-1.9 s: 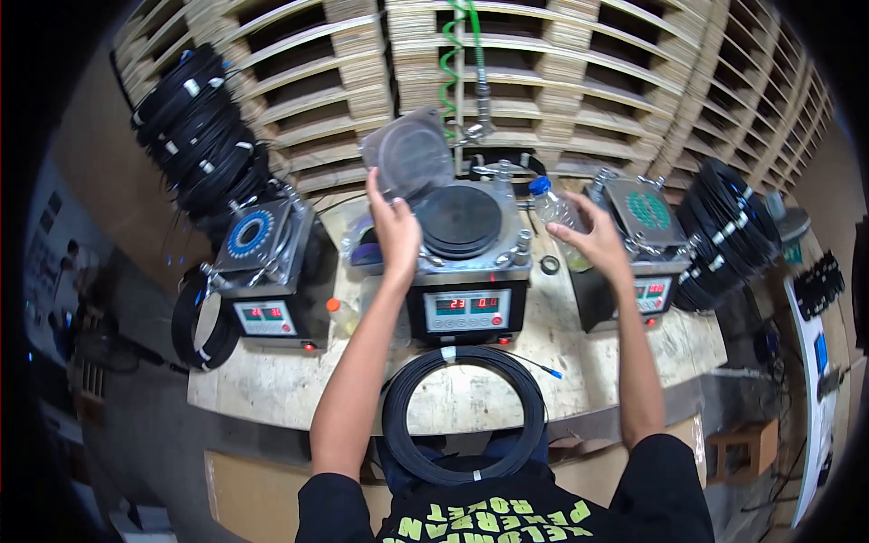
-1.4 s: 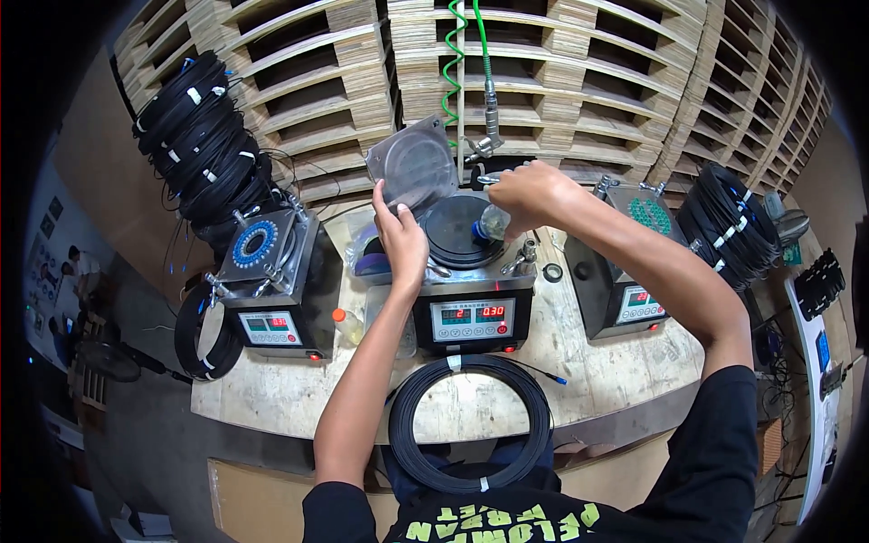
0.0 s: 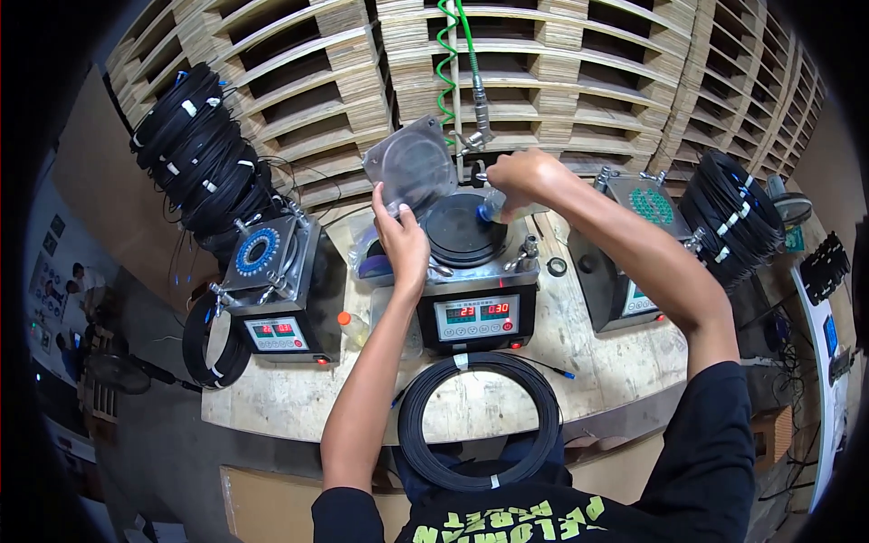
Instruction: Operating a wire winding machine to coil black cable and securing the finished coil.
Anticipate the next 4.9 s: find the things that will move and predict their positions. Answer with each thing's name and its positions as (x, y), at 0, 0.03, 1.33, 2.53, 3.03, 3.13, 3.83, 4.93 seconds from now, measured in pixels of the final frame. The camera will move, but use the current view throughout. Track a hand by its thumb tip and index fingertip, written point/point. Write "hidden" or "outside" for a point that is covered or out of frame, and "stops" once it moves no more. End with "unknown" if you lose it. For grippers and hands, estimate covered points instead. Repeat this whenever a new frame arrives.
square metal fixture plate with green sockets: (410, 164) (408, 166) (420, 163) (470, 179) (469, 212) stops
clear bottle with blue cap: (501, 205) (497, 209) (568, 311) stops
left hand: (407, 207)/(383, 185) (407, 207)/(383, 185) (405, 208)/(386, 205) (421, 197)/(416, 181) (427, 226)/(421, 208) (429, 227)/(422, 210) (416, 237)/(411, 225) (437, 380)/(425, 360)
right hand: (513, 218)/(507, 188) (512, 224)/(508, 191) (475, 148)/(464, 155) (511, 175)/(514, 153) (511, 210)/(511, 189) (512, 212)/(513, 192) (523, 220)/(526, 209) (522, 380)/(527, 349)

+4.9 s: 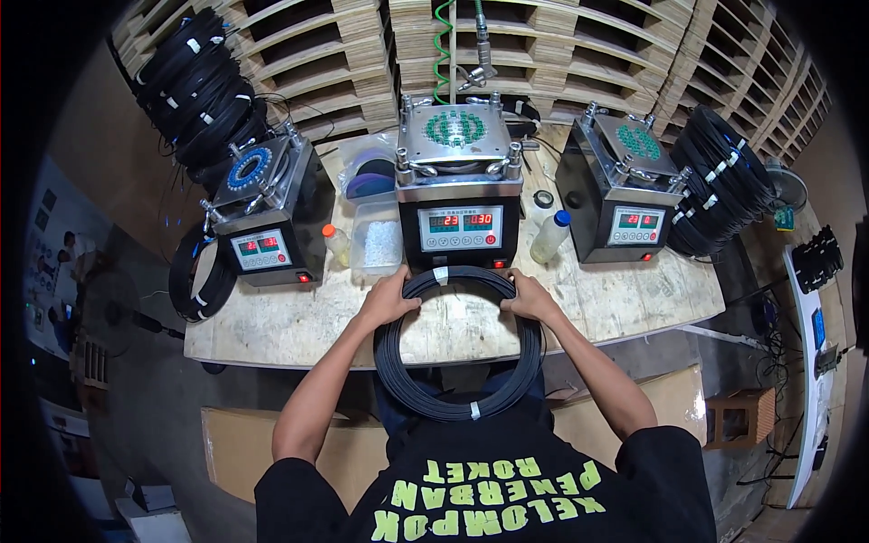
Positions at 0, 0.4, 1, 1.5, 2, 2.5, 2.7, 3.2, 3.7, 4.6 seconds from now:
black cable coil with white tape and blue connectors: (458, 343) (452, 337) (312, 305) (214, 203) (233, 214) (231, 220) (241, 222) (223, 218) (210, 213) (244, 215)
left hand: (417, 302)/(406, 281) (404, 297)/(393, 274) (268, 310)/(251, 289) (200, 192)/(197, 172) (211, 184)/(217, 179) (201, 180)/(215, 173) (200, 181)/(216, 176) (189, 140)/(211, 128) (208, 110)/(218, 106) (228, 137)/(236, 136)
right hand: (504, 308)/(509, 278) (508, 300)/(505, 264) (393, 285)/(367, 229) (266, 171)/(284, 144) (281, 165)/(299, 155) (313, 162)/(316, 160) (331, 183)/(335, 174) (333, 108)/(337, 107) (262, 95)/(267, 85) (279, 142)/(278, 141)

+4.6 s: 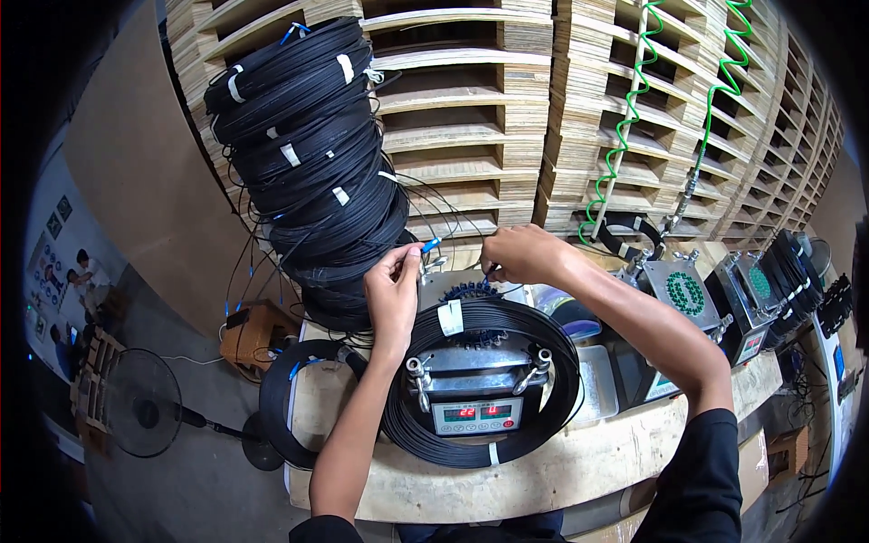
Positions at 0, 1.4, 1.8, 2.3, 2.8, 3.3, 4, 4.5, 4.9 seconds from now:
left hand: (415, 250)/(419, 247) (447, 283)/(447, 276) (454, 283)/(456, 278) (457, 288)/(459, 279) (461, 294)/(450, 277) (467, 220)/(459, 258) (458, 243)/(467, 262) (464, 244)/(470, 264) (470, 246)/(474, 264)
right hand: (498, 275)/(491, 271) (494, 287)/(500, 287) (487, 282)/(498, 286) (486, 283)/(497, 286) (487, 280)/(500, 281) (482, 258)/(486, 251) (528, 241)/(523, 236) (524, 232)/(520, 239) (525, 239)/(518, 226)

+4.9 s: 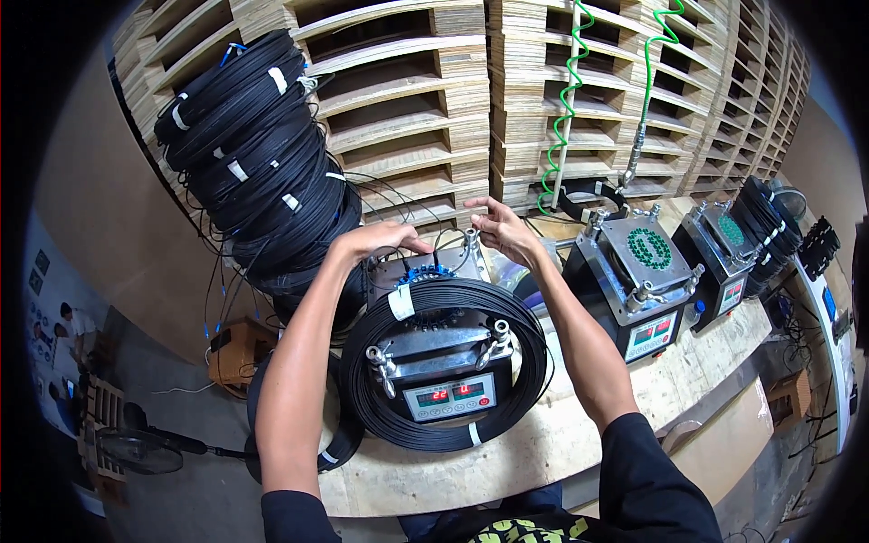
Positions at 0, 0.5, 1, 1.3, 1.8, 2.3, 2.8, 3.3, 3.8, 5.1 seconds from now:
left hand: (416, 231)/(425, 249) (358, 219)/(388, 227) (357, 239)/(364, 250) (358, 237)/(367, 251) (363, 245)/(368, 249) (394, 364)/(389, 355) (370, 377)/(367, 360) (366, 377)/(354, 365) (369, 378)/(359, 372) (382, 372)/(348, 337)
right hand: (471, 217)/(464, 205) (465, 257)/(477, 210) (476, 253)/(484, 221) (493, 255)/(490, 238) (500, 256)/(491, 246) (505, 252)/(495, 244) (503, 252)/(493, 246) (502, 254)/(492, 250) (501, 253)/(490, 250) (493, 358)/(492, 338)

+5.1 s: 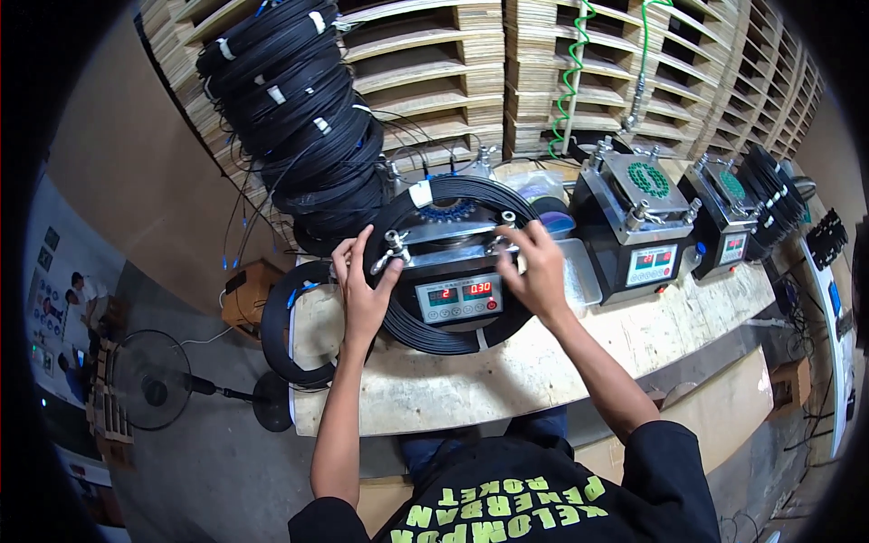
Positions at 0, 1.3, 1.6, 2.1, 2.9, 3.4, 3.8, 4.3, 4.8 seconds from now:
left hand: (400, 262)/(371, 230) (381, 252)/(369, 227) (380, 253)/(368, 229) (383, 250)/(368, 225) (384, 251)/(367, 225) (360, 251)/(365, 240) (358, 254)/(358, 245) (390, 268)/(381, 265) (370, 158)/(377, 174)
right hand: (503, 252)/(503, 233) (534, 232)/(532, 238) (525, 239)/(532, 236) (500, 288)/(508, 263) (484, 302)/(494, 284) (551, 208)/(541, 214) (551, 213)/(546, 212) (523, 239)/(535, 238) (497, 145)/(498, 155)

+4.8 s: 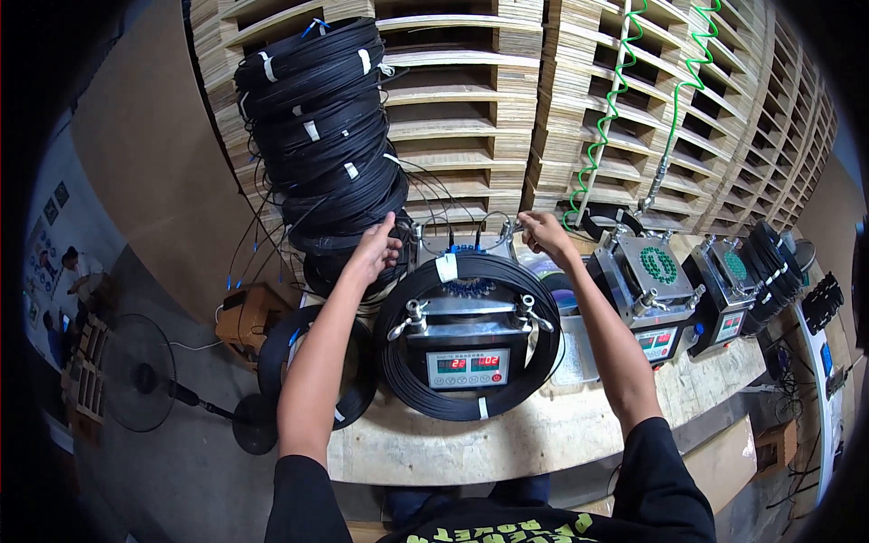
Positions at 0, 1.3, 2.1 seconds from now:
left hand: (396, 213)/(399, 229) (417, 231)/(404, 222) (419, 233)/(410, 229)

